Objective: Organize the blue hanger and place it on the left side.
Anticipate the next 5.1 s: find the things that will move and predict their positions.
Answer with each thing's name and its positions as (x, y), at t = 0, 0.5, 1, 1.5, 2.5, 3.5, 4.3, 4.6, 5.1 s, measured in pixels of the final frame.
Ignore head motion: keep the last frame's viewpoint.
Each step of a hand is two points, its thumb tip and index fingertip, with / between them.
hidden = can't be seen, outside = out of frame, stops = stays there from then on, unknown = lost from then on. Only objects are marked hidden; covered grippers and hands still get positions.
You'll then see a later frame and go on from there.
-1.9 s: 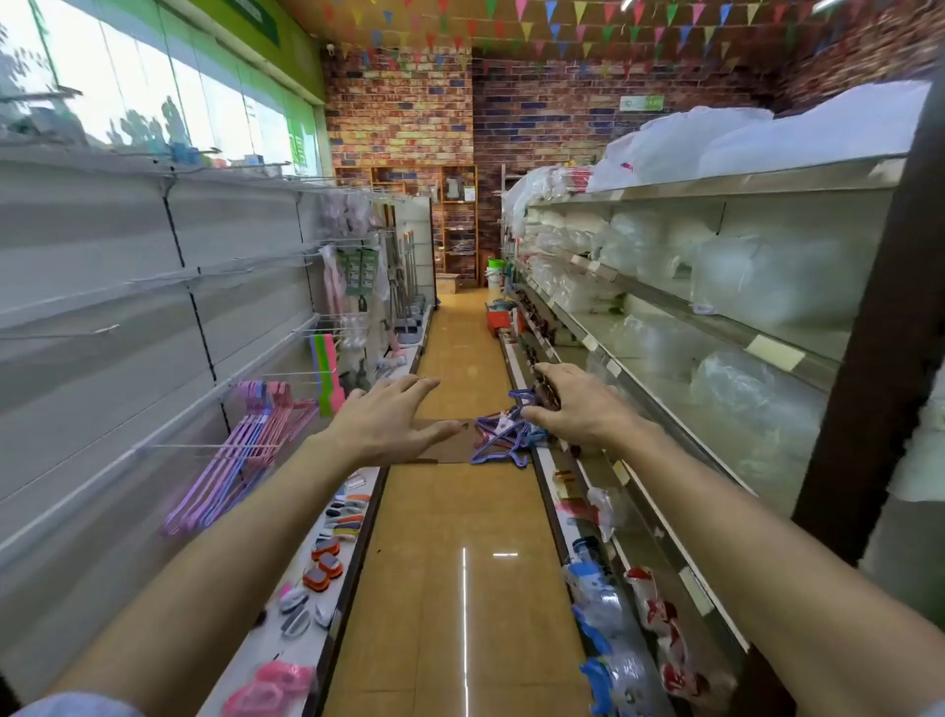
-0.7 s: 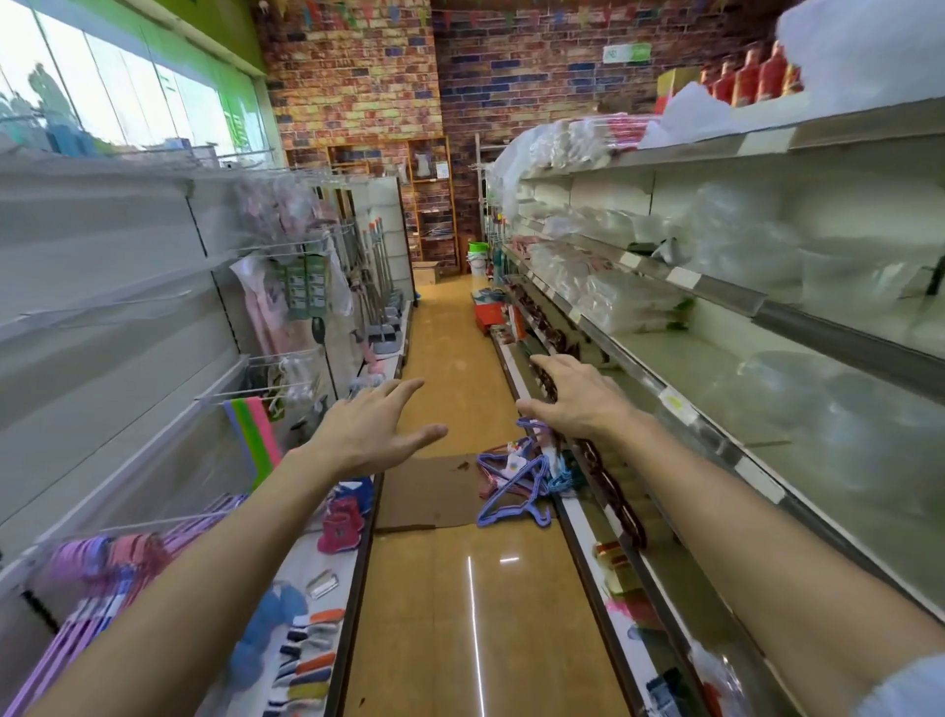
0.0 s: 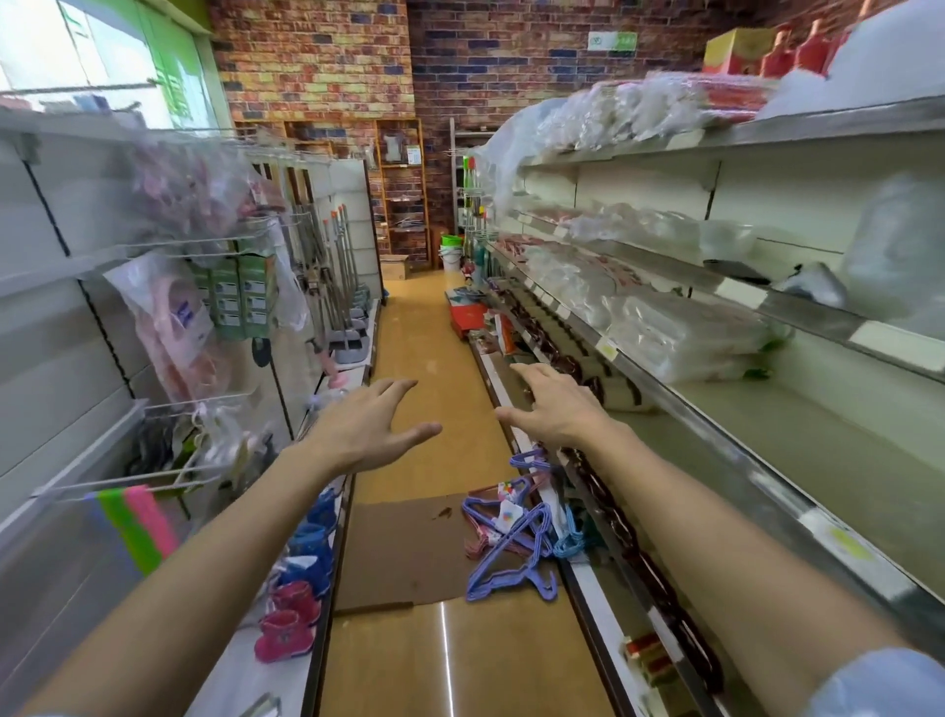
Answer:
unlabelled blue hanger bundle: (512, 563) (512, 563) (512, 563) (512, 563) (512, 563) (510, 559) (500, 543) (491, 525) (470, 522)
left hand: (442, 422)/(416, 372) (442, 342)/(430, 317) (458, 305)/(446, 290) (463, 336)/(452, 328) (473, 491)/(471, 477) (494, 554)/(494, 540) (483, 539)/(485, 525) (481, 543)/(486, 527) (468, 537)/(473, 534)
right hand: (495, 406)/(513, 361) (476, 338)/(492, 311) (482, 303)/(493, 288) (488, 339)/(499, 327) (500, 491)/(508, 486) (528, 548)/(536, 551) (520, 528)/(519, 533) (508, 517)/(506, 519) (480, 510)/(482, 517)

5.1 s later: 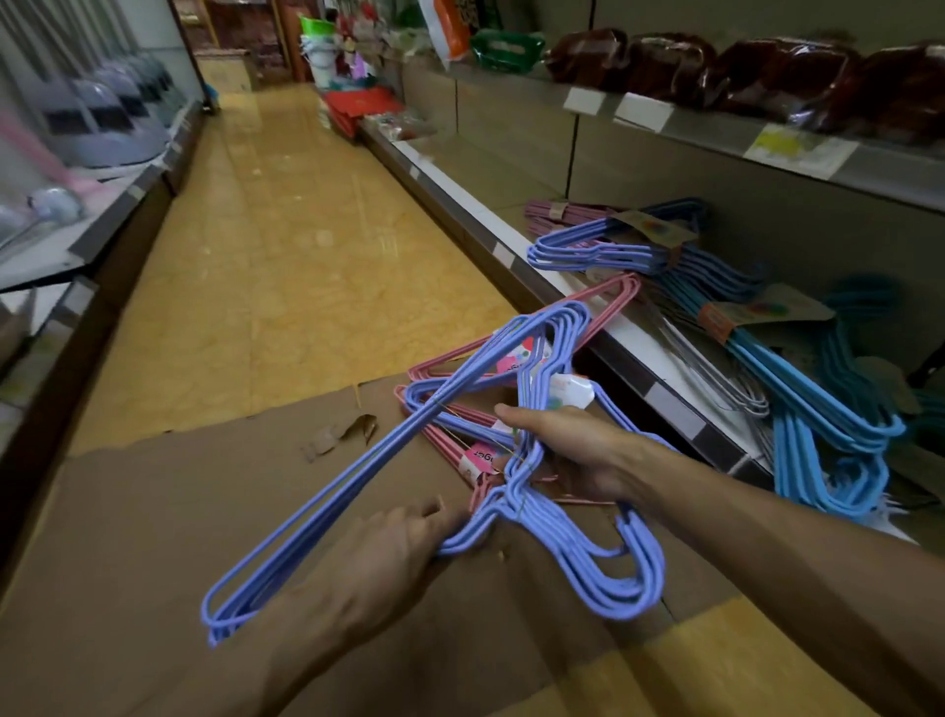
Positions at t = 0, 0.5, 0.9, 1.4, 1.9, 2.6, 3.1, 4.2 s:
unlabelled blue hanger bundle: (450, 466) (397, 478) (394, 471) (394, 469) (279, 507) (8, 604) outside (51, 533)
left hand: (464, 542)/(476, 514) (416, 498)/(420, 504) (423, 462)/(420, 464) (430, 488)/(414, 477) (307, 503)/(291, 516) (9, 564)/outside outside (148, 517)/(145, 518)
right hand: (491, 413)/(500, 438) (509, 350)/(476, 392) (411, 338)/(397, 342) (348, 314)/(343, 334) (185, 368)/(208, 393) (264, 565)/(266, 550) (262, 600)/(266, 587) (363, 507)/(350, 495)

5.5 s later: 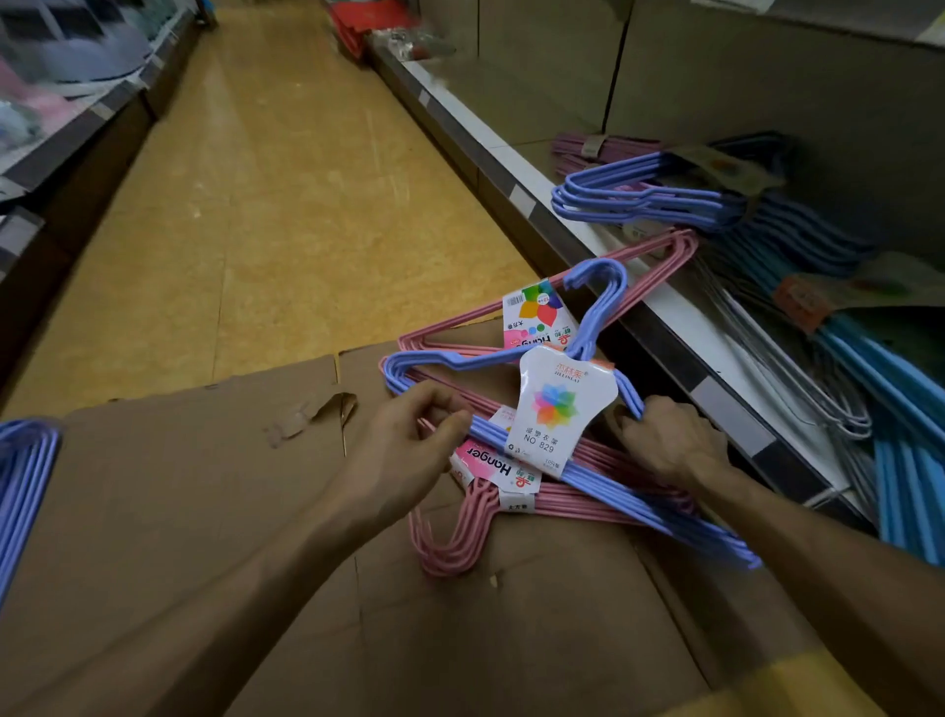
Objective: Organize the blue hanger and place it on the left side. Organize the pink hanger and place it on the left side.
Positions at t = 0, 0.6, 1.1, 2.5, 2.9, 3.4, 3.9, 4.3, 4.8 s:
blue hanger bundle with label: (558, 407) (440, 422) (178, 584) outside outside outside outside outside outside
left hand: (465, 411)/(468, 418) (421, 319)/(402, 279) (231, 282)/(227, 341) outside outside outside outside outside (197, 245)/(227, 233)
right hand: (618, 412)/(642, 429) (524, 418)/(541, 423) (234, 603)/(331, 544) (5, 712)/outside outside outside outside (208, 525)/(234, 515) (395, 361)/(400, 375)

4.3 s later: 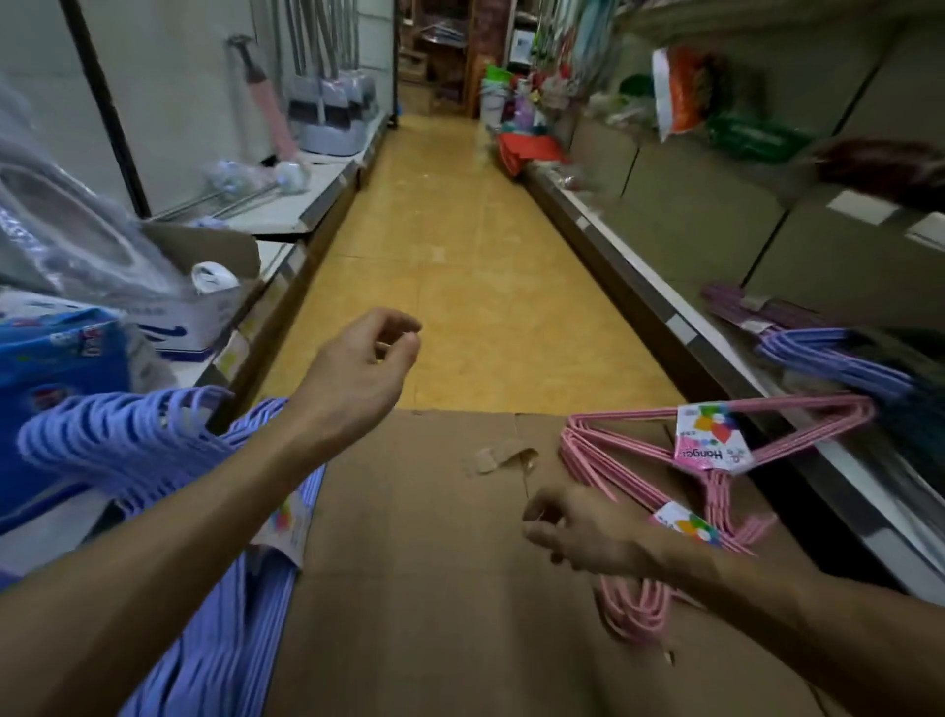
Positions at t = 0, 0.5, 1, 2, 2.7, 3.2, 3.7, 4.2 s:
blue hanger bundle with label: (871, 362) (871, 362) (871, 362) (893, 353) (687, 347) (574, 356) (584, 374) (592, 380)
left hand: (413, 329)/(423, 323) (656, 343)/(662, 338) (771, 368)/(785, 359) (780, 374)/(788, 364) (667, 324)/(642, 330) (495, 244)/(487, 277) (478, 241)/(508, 279) (550, 248)/(519, 257)
right hand: (522, 522)/(522, 522) (687, 441)/(677, 452) (853, 341)/(813, 363) (818, 408)/(809, 392) (790, 506)/(775, 470) (710, 521)/(693, 481) (680, 444)/(666, 437) (667, 434)/(678, 426)

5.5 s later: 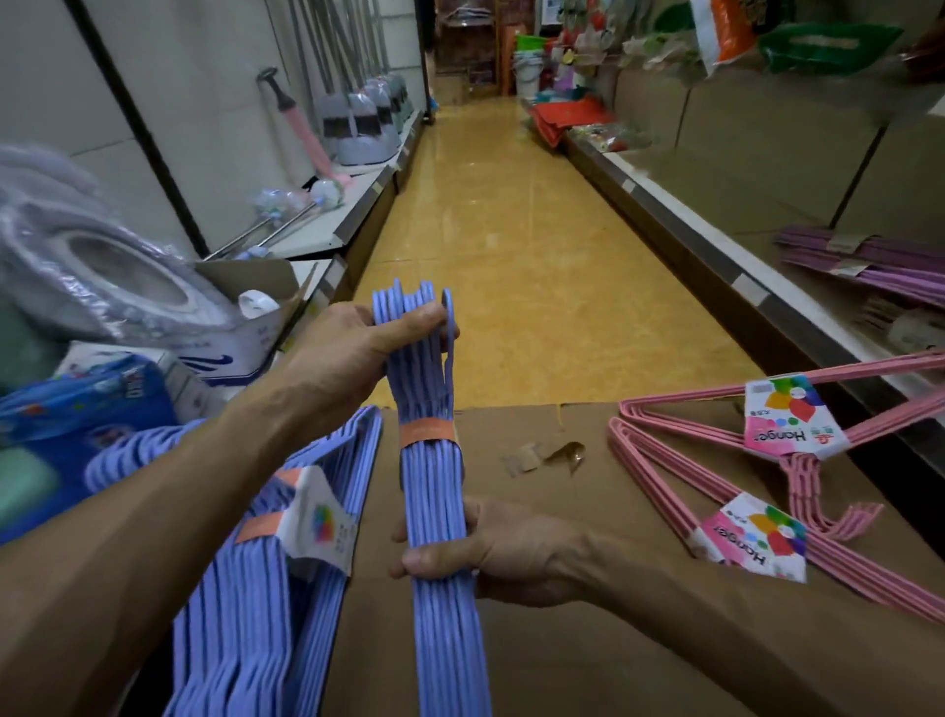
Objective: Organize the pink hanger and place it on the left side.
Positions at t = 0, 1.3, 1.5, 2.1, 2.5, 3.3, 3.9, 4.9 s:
blue hanger bundle with label: (433, 473) (335, 533) (355, 506) stops
pink hanger bundle with label: (753, 540) (753, 540) (753, 540) (753, 540) (744, 541) (724, 531) (703, 509) (547, 498)
left hand: (438, 310)/(449, 328) (325, 363)/(314, 392) (395, 358)/(392, 366) (697, 383)/(700, 399) (705, 497)/(693, 499) (659, 476)/(652, 485) (765, 405)/(745, 408) (569, 376)/(566, 362)
right hand: (411, 562)/(406, 540) (314, 606)/(341, 587) (384, 596)/(400, 573) (753, 601)/(733, 580) (843, 617)/(834, 572) (795, 616)/(789, 609) (748, 553)/(744, 576) (573, 594)/(545, 569)

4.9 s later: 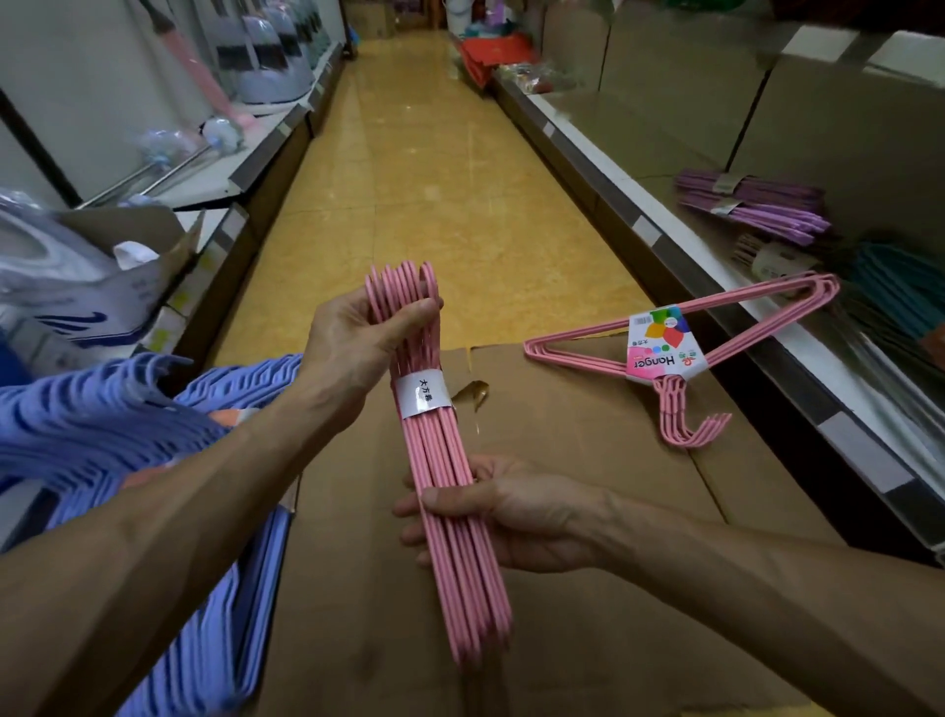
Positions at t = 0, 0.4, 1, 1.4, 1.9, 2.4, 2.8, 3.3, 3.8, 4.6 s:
pink hanger bundle with label: (431, 429) (348, 457) (289, 496) (286, 496) (307, 451) stops
pink hanger bundle with label: (664, 344) (664, 344) (664, 344) (664, 344) (664, 344) (664, 344) (661, 344) (652, 357) (585, 380) (513, 315)
left hand: (426, 306)/(427, 294) (332, 309)/(300, 367) (263, 372)/(216, 377) (266, 360)/(252, 347) (438, 336)/(446, 341) (587, 345)/(593, 355) (582, 373)/(590, 381) (584, 377)/(591, 385) (573, 335)/(547, 302) (510, 248)/(507, 265)
right hand: (422, 501)/(403, 484) (319, 522)/(317, 501) (254, 565)/(262, 544) (264, 554)/(278, 547) (499, 502)/(494, 504) (707, 417)/(718, 428) (727, 323)/(713, 341) (720, 350)/(715, 361) (650, 302)/(648, 322) (606, 214)/(600, 237)

